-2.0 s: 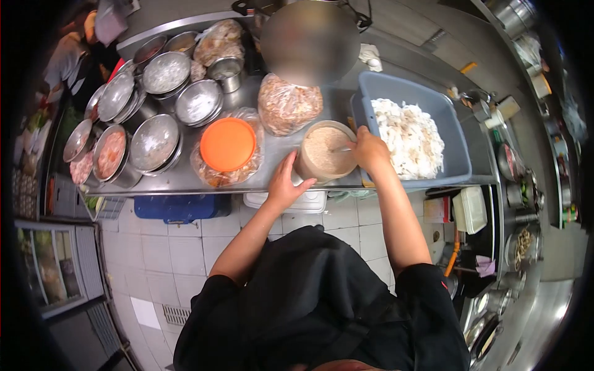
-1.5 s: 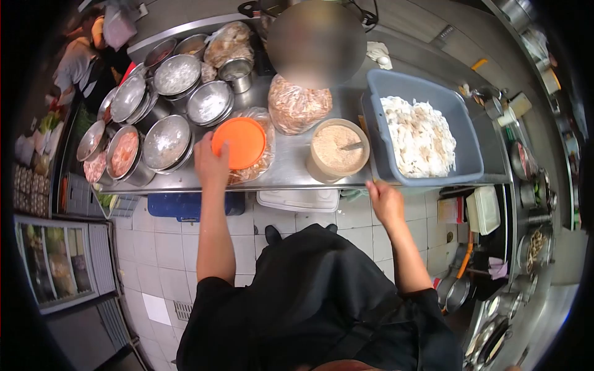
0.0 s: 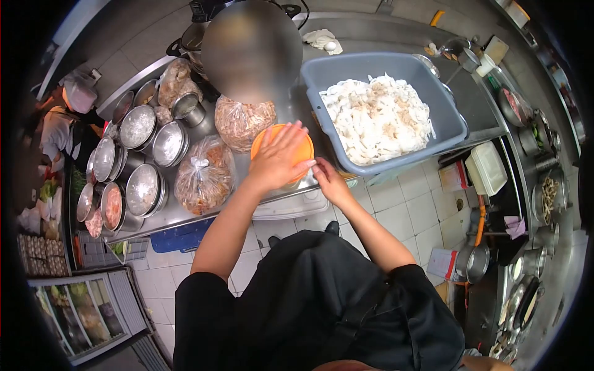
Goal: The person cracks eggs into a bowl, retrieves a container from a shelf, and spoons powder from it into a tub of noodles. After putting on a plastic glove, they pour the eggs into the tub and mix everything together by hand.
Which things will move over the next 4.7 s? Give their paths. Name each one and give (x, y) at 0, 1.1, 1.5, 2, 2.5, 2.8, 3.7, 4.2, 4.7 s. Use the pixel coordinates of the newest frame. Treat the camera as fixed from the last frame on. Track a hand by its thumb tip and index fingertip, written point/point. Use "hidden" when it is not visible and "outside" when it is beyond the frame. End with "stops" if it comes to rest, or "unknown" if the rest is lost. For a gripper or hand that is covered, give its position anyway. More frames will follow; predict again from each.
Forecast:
round orange lid: (282, 151) (392, 186) (511, 220) (573, 137) hidden hidden hidden hidden hidden
translucent plastic powder container: (288, 173) (378, 196) (501, 220) (560, 134) (558, 75) (549, 55) (534, 37) hidden hidden
left hand: (309, 156)/(303, 126) (380, 227)/(384, 193) (444, 195)/(441, 178) (395, 198)/(386, 200) (415, 160)/(406, 162) (427, 140)/(417, 143) (452, 191)/(446, 192) (440, 208)/(436, 214) (418, 235)/(413, 239)
right hand: (315, 167)/(318, 158) (416, 226)/(405, 193) (512, 227)/(505, 205) (562, 157)/(558, 137) (561, 87)/(557, 77) (553, 63)/(547, 55) (519, 44)/(518, 41) (485, 101)/(481, 96) (484, 168)/(477, 165)

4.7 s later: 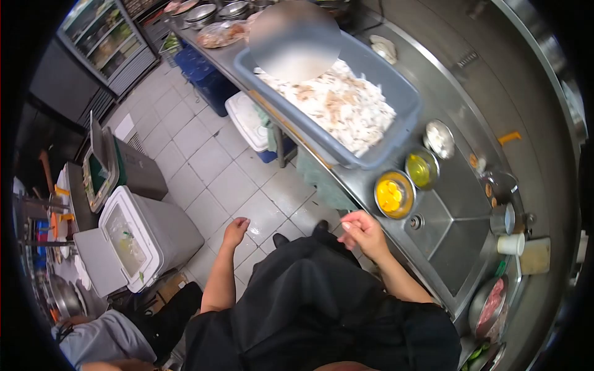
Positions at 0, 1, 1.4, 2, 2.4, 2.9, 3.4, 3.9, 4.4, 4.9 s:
clear plastic glove: hidden hidden hidden hidden (243, 135) (258, 128) (243, 123) (254, 124) (246, 131) (260, 135)
left hand: (248, 219)/(246, 220) (249, 157)/(249, 160) (214, 160)/(219, 158) (232, 144)/(239, 142) (241, 117)/(252, 121) (244, 110)/(243, 116) (254, 110)/(246, 116) (251, 114)/(256, 122) (254, 121)/(250, 126) (258, 111)/(258, 112)
right hand: (343, 228)/(340, 216) (262, 160)/(259, 160) (204, 173)/(205, 164) (225, 185)/(231, 188) (251, 130)/(257, 121) (296, 153)/(303, 150) (246, 131)/(254, 134) (252, 128)/(257, 135) (244, 127)/(251, 139) (267, 151)/(269, 157)

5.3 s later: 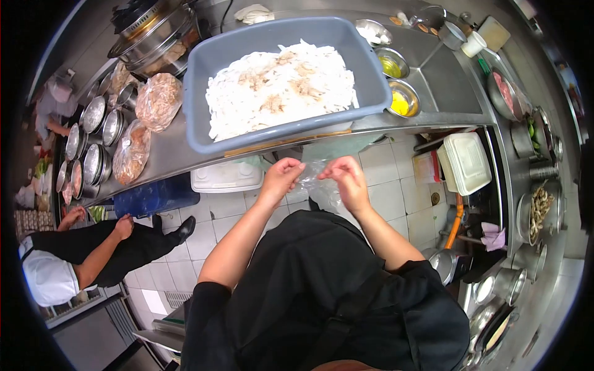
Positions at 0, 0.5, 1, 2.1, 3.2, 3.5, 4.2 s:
clear plastic glove: (317, 184) (354, 170) (358, 185) (387, 177) hidden hidden hidden
pile of white noodles: (281, 88) (281, 88) (281, 88) (281, 88) (279, 96) (285, 101) (281, 101)
left hand: (302, 161)/(301, 165) (346, 195)/(345, 190) (359, 227)/(357, 222) (379, 243)/(378, 239) (231, 102)/(228, 95) (230, 106)/(227, 101) (256, 100)/(254, 74)
right hand: (331, 167)/(330, 166) (358, 164)/(352, 157) (378, 166)/(351, 154) (416, 162)/(401, 131) (264, 93)/(240, 79) (253, 77)/(247, 71) (275, 84)/(272, 69)

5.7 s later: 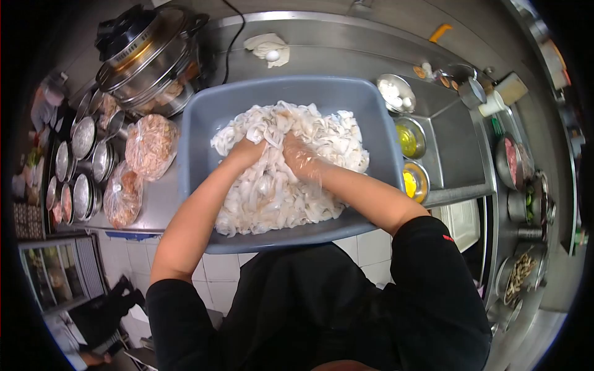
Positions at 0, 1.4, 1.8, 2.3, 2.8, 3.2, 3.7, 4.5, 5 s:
pile of white noodles: (286, 169) (302, 185) (302, 175) (298, 178) (291, 168) (284, 176) (290, 163) (282, 169) (282, 170)
left hand: (270, 134)/(262, 128) (335, 163)/(332, 159) (236, 229)/(243, 183) (303, 173)/(298, 159) (258, 156)/(255, 141) (292, 150)/(295, 139) (279, 113)/(264, 109) (262, 149)/(249, 140) (246, 212)/(241, 196)
right hand: (286, 158)/(284, 147) (329, 188)/(329, 166) (331, 192)/(336, 178) (290, 159)/(289, 146) (318, 152)/(326, 138) (285, 124)/(289, 129) (309, 95)/(310, 107) (284, 158)/(276, 145) (296, 140)/(312, 119)

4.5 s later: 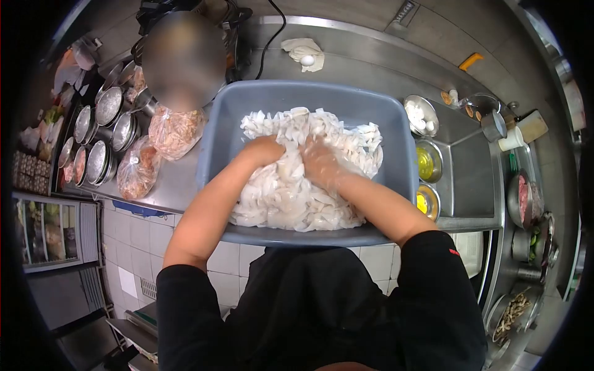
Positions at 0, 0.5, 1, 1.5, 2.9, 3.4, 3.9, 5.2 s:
left hand: (286, 148)/(274, 138) (259, 206)/(256, 190) (295, 170)/(294, 151) (309, 172)/(310, 163) (274, 214)/(276, 201) (277, 149)/(272, 131) (308, 143)/(308, 145) (283, 160)/(265, 152)
right hand: (305, 161)/(299, 147) (320, 145)/(338, 128) (324, 143)/(321, 142) (311, 149)/(301, 155) (307, 207)/(305, 204) (325, 161)/(334, 151) (311, 144)/(308, 135) (322, 154)/(333, 145)

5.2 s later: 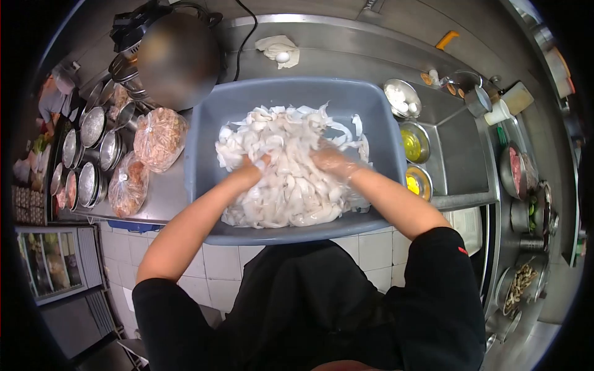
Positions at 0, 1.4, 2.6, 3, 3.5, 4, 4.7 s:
left hand: (267, 158)/(249, 152) (263, 139)/(257, 120) (274, 200)/(273, 183) (273, 194)/(262, 184) (286, 194)/(287, 187) (270, 124)/(273, 103) (277, 178)/(271, 160)
right hand: (306, 147)/(316, 137) (282, 111)/(287, 116) (312, 169)/(310, 174) (328, 171)/(334, 170) (292, 182)/(286, 183) (311, 132)/(317, 124) (323, 157)/(331, 149)

